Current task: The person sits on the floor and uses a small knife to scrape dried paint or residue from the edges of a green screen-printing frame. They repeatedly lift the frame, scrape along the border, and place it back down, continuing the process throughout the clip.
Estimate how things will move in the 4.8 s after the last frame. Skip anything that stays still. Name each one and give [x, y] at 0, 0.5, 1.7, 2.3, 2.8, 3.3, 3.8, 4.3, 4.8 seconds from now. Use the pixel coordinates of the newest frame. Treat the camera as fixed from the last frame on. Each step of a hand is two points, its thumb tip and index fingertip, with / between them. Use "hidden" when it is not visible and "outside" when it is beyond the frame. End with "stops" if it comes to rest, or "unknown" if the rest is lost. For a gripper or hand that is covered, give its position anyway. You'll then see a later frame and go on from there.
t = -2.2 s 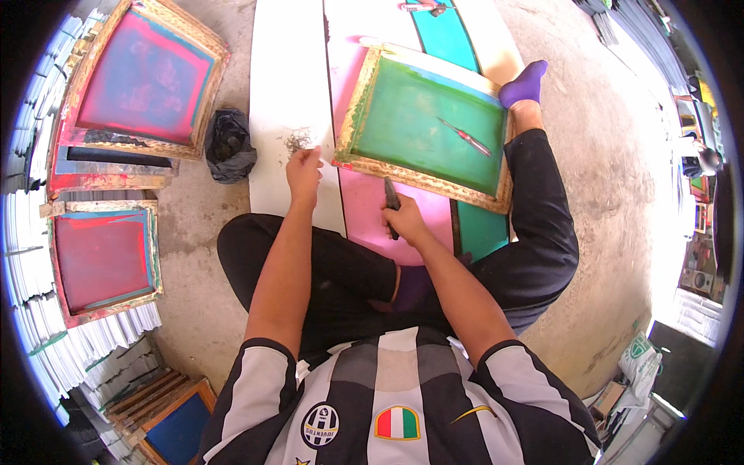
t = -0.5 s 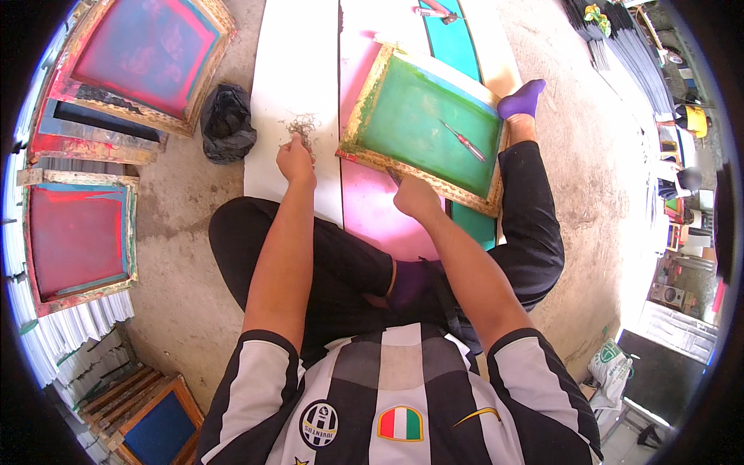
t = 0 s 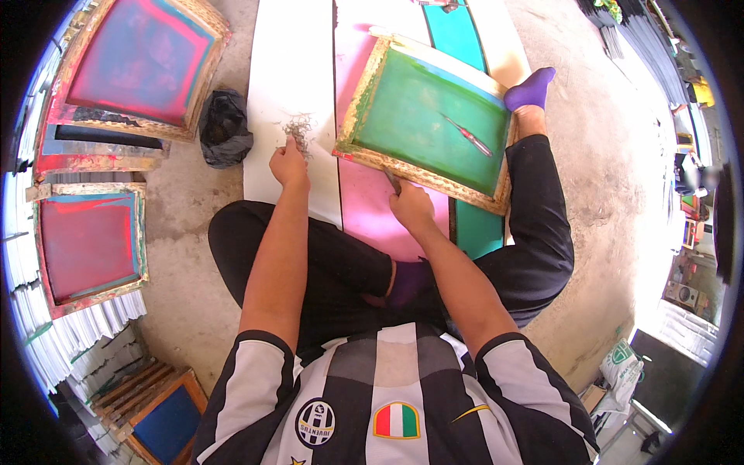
black-handled pliers: [396, 186] [399, 187] [392, 181] [396, 187] [372, 192] [377, 187] [386, 197] [409, 202] [409, 202]
red-handled screwdriver: [468, 136] [468, 136] [468, 136] [468, 136] [468, 136] [468, 136] [468, 136] [466, 132] [417, 176]
left hand: [289, 135]/[298, 145] [302, 136]/[307, 144] [319, 128]/[325, 137] [332, 138]/[334, 146] [358, 167]/[357, 172] [353, 165]/[352, 169] [316, 142]/[315, 148] [328, 151]/[321, 147] [371, 202]/[369, 168]
right hand: [396, 194]/[400, 181] [396, 194]/[401, 183] [411, 187]/[416, 187] [397, 192]/[404, 189] [368, 198]/[375, 196] [365, 194]/[378, 184] [381, 208]/[382, 188] [459, 141]/[471, 130] [418, 182]/[421, 181]

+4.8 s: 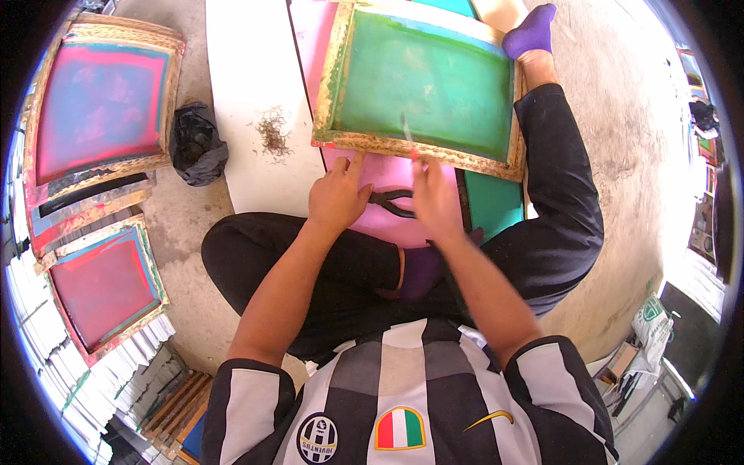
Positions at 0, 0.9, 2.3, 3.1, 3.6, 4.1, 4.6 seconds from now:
black-handled pliers: [386, 200] [386, 200] [386, 200] [386, 200] [375, 207] [377, 203] [396, 156]
red-handled screwdriver: [414, 152] [384, 186] [374, 189] [378, 189] [355, 186] [352, 178] [357, 180]
left hand: [368, 188]/[359, 151] [374, 189]/[368, 153] [367, 187]/[369, 154] [374, 178]/[366, 161] [354, 157]/[351, 172] [348, 138]/[350, 149] [359, 149]/[356, 156]
right hand: [417, 158]/[421, 155] [389, 192]/[380, 193] [379, 188]/[367, 195] [386, 182]/[371, 196] [395, 204]/[403, 187] [409, 203]/[413, 183] [441, 149]/[445, 147]

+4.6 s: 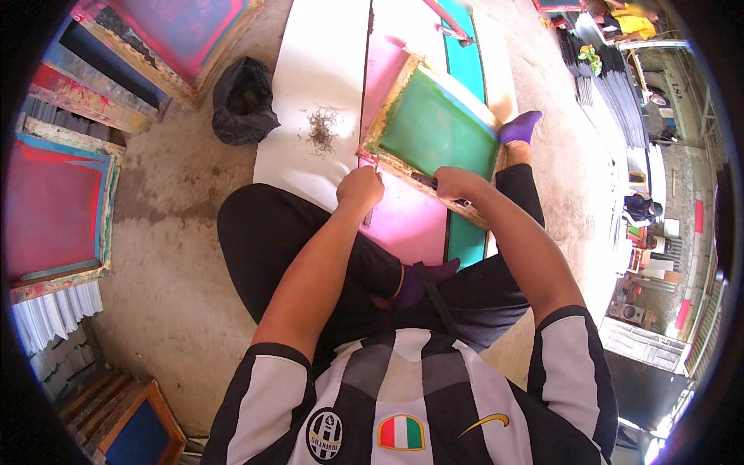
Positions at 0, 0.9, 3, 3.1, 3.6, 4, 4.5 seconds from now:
black-handled pliers: [431, 183] [417, 177] [360, 179] [364, 183] [415, 192] [422, 188] [424, 179]
red-handled screwdriver: [372, 198] [377, 201] [327, 184] [327, 184] [338, 156] [353, 161] [368, 159]
left hand: [379, 173]/[369, 179] [384, 175]/[375, 182] [334, 142]/[337, 151] [335, 142]/[339, 153] [355, 154]/[348, 164] [368, 160]/[360, 168] [380, 159]/[371, 167]
right hand: [444, 191]/[445, 191] [436, 187]/[436, 187] [347, 185]/[343, 188] [350, 188]/[346, 191] [403, 201]/[409, 201] [424, 199]/[426, 196] [439, 186]/[438, 186]

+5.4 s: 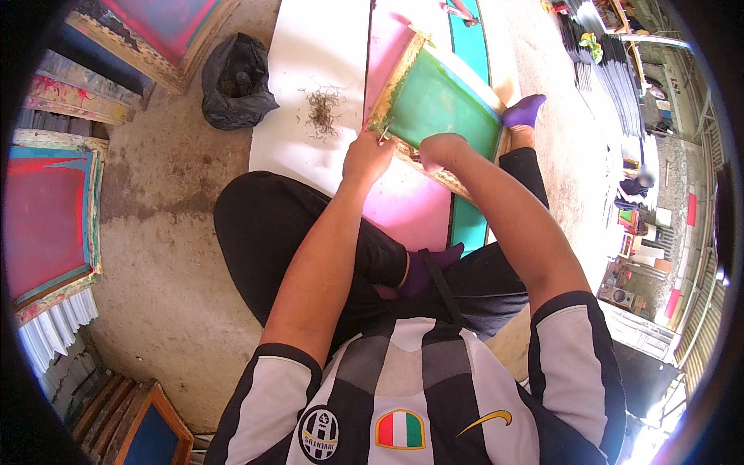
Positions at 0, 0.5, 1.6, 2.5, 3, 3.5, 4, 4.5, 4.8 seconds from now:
black-handled pliers: [421, 160] [424, 162] [420, 172] [425, 165] [425, 161] [421, 170] [411, 177] [423, 191] [436, 184]
red-handled screwdriver: [380, 141] [379, 139] [374, 144] [380, 141] [381, 141] [383, 141] [378, 144] [414, 159] [438, 141]
left hand: [395, 139]/[382, 147] [390, 140]/[379, 148] [374, 146]/[362, 150] [391, 144]/[381, 149] [390, 145]/[382, 149] [386, 145]/[376, 154] [379, 146]/[369, 151] [395, 144]/[391, 139] [413, 127]/[411, 124]
right hand: [436, 165]/[431, 161] [439, 168]/[442, 174] [427, 183]/[426, 182] [439, 172]/[439, 172] [440, 167]/[439, 169] [430, 181]/[431, 181] [408, 186]/[416, 184] [426, 187]/[408, 181] [438, 180]/[421, 174]

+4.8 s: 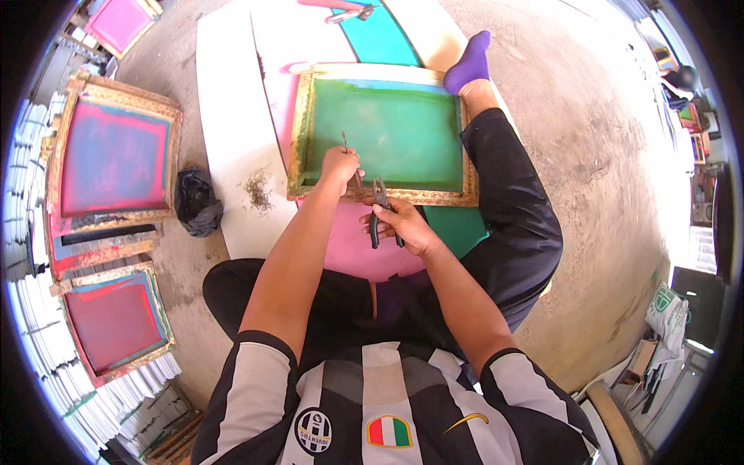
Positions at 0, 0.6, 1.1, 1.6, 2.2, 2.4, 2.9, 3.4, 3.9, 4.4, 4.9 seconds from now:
black-handled pliers: [381, 208] [347, 202] [275, 222] [280, 217] [285, 227] [306, 232] [352, 219] [348, 223] [350, 214] [350, 212] [346, 217]
red-handled screwdriver: [352, 170] [401, 140] stops
left hand: [355, 157]/[356, 152] [325, 193]/[330, 177] [255, 218]/[260, 214] [262, 212]/[270, 211] [260, 212]/[268, 214] [265, 214]/[270, 219] [306, 209]/[304, 209] [308, 211]/[304, 209] [308, 212]/[305, 210] [308, 213]/[304, 213] [308, 217]/[303, 216]
right hand: [376, 205]/[366, 203] [342, 217]/[345, 205] [273, 236]/[281, 227] [282, 232]/[292, 226] [278, 233]/[288, 237] [299, 236]/[301, 237] [345, 223]/[345, 219] [339, 226]/[341, 227] [344, 223]/[346, 224] [346, 222]/[346, 220] [341, 226]/[340, 227]

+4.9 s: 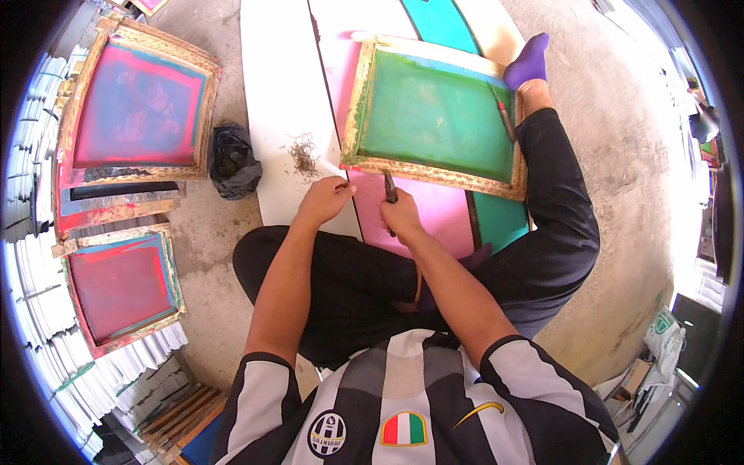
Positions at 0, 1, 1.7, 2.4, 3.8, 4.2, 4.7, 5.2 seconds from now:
black-handled pliers: [391, 194] [403, 194] [401, 199] [334, 194] [402, 193] stops
left hand: [354, 189]/[346, 188] [360, 188]/[358, 181] [351, 181]/[347, 158] [315, 189]/[317, 179] [342, 184]/[336, 169] [353, 184]/[349, 167] stops
right hand: [385, 202]/[383, 204] [394, 207]/[396, 202] [397, 207]/[401, 202] [338, 208]/[337, 202] [397, 199]/[398, 204] [402, 202]/[407, 204] [400, 199]/[408, 198] [396, 202]/[396, 205]

